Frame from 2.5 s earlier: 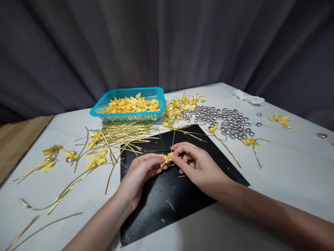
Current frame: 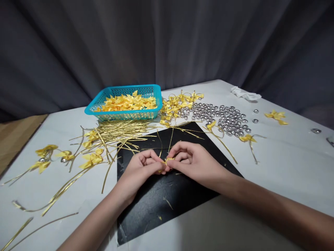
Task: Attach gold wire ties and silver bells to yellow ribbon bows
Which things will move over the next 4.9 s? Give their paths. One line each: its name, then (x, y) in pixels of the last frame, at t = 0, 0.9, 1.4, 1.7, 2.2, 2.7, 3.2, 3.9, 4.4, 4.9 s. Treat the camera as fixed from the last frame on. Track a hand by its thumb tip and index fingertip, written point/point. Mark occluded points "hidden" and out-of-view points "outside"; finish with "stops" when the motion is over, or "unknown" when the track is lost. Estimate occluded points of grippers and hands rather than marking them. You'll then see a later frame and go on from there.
yellow ribbon bow with silver bell: (167, 162) (168, 165) (169, 169) (170, 169) (170, 170) (167, 161) (165, 161) stops
left hand: (167, 165)/(162, 167) (171, 160)/(170, 169) (171, 169)/(171, 176) (172, 167)/(170, 177) (177, 168)/(170, 177) (171, 161)/(168, 170) (169, 160)/(167, 169) (169, 160)/(170, 169) (174, 166)/(169, 169) (171, 161)/(169, 168)
right hand: (167, 162)/(169, 160) (170, 162)/(172, 168) (170, 165)/(171, 171) (172, 165)/(172, 171) (173, 167)/(173, 173) (173, 160)/(172, 162) (174, 159)/(169, 163) (172, 163)/(171, 164) (173, 160)/(169, 164) (172, 160)/(167, 164)

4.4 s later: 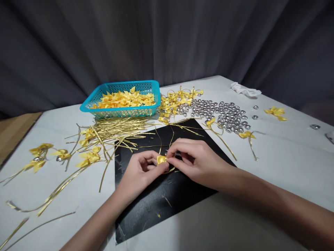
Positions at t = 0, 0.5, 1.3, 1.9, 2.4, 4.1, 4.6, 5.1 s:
yellow ribbon bow with silver bell: (162, 160) (162, 158) (161, 159) (166, 171) (165, 169) (146, 144) (136, 139) (137, 139)
thin gold wire tie: (171, 169) (172, 170) (170, 169) (169, 178) (170, 175) hidden hidden (161, 157)
left hand: (172, 163)/(167, 167) (169, 159)/(168, 166) (165, 160)/(165, 166) (170, 170)/(166, 181) (168, 168)/(165, 178) (146, 144)/(146, 152) (136, 140)/(135, 147) (139, 140)/(139, 148)
right hand: (172, 157)/(168, 161) (171, 158)/(166, 162) (167, 160)/(168, 160) (170, 170)/(173, 178) (171, 169)/(173, 175) unknown

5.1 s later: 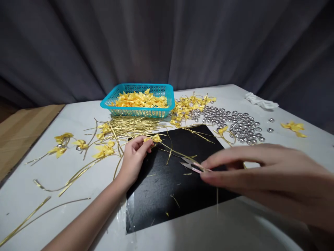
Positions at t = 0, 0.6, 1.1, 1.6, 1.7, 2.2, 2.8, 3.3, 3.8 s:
yellow ribbon bow with silver bell: (153, 139) (159, 139) (173, 149) (180, 153) stops
thin gold wire tie: (180, 157) (169, 163) (178, 168) (183, 175) (184, 175) (184, 176) (185, 177) stops
left hand: (155, 140)/(153, 147) (161, 141)/(159, 147) (172, 148)/(172, 161) (179, 152)/(179, 165) (179, 153)/(179, 165) (179, 154)/(178, 168) (179, 154)/(179, 168) (180, 154)/(179, 169) (180, 155)/(179, 171)
right hand: (220, 177)/(200, 178) (181, 170)/(183, 186) (195, 166)/(187, 173) (194, 170)/(191, 181) (195, 170)/(191, 181) (195, 172)/(191, 182) (195, 172)/(195, 186) (195, 171)/(192, 182) (194, 170)/(193, 184)

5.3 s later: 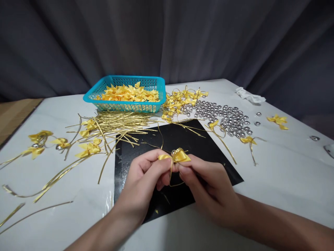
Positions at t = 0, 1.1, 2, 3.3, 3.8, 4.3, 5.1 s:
yellow ribbon bow with silver bell: (175, 157) (169, 161) (170, 159) (172, 163) (171, 160) (171, 157) (168, 154)
thin gold wire tie: (171, 183) (179, 181) (175, 174) (178, 178) (195, 147) (209, 143) (172, 161)
left hand: (173, 157)/(172, 175) (175, 161)/(168, 175) (171, 155)/(170, 168) (176, 162)/(170, 176) (171, 159)/(167, 170) (171, 158)/(169, 169) (165, 150)/(172, 161)
right hand: (180, 169)/(177, 186) (177, 159)/(175, 161) (180, 161)/(174, 162) (178, 156)/(177, 164) (231, 114)/(231, 121) (306, 85)/(278, 104) (179, 163)/(181, 171)

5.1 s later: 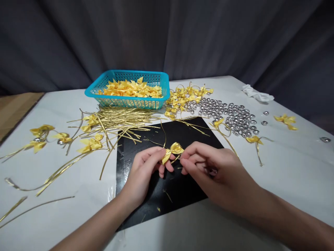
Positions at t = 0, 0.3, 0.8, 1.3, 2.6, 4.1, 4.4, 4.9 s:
thin gold wire tie: (176, 160) (176, 161) (180, 160) (180, 153) (180, 160) (183, 154) (183, 155) (181, 154)
left hand: (169, 148)/(176, 159) (169, 149)/(175, 162) (180, 159)/(177, 165) (168, 155)/(179, 167) (175, 158)/(179, 176) (176, 156)/(182, 171) (179, 156)/(184, 174) (180, 160)/(179, 179)
right hand: (184, 161)/(186, 169) (182, 162)/(182, 171) (182, 162)/(184, 172) (183, 163)/(189, 173) (178, 158)/(182, 166) (186, 160)/(194, 170) (186, 158)/(194, 168) (185, 161)/(193, 172)

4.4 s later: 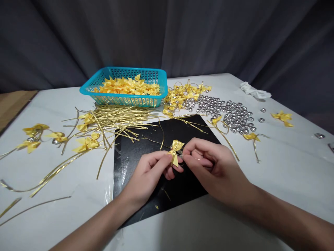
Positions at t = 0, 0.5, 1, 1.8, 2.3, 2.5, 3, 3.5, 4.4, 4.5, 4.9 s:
thin gold wire tie: (181, 153) (179, 152) (179, 155) (179, 162) (178, 162) hidden hidden hidden hidden hidden hidden
left hand: (177, 154)/(182, 172) (178, 158)/(177, 177) (176, 157)/(180, 177) (174, 159)/(180, 177) (172, 159)/(178, 178) (173, 159)/(180, 178) (173, 157)/(173, 180) (170, 152)/(169, 177) (176, 158)/(166, 179) (174, 157)/(164, 178) (173, 159)/(166, 180)
right hand: (184, 156)/(192, 166) (183, 159)/(190, 169) (179, 158)/(187, 170) (181, 161)/(185, 176) (178, 163)/(180, 172) (181, 161)/(181, 173) (179, 163)/(173, 172) (176, 159)/(172, 169) (182, 164)/(173, 173) stops

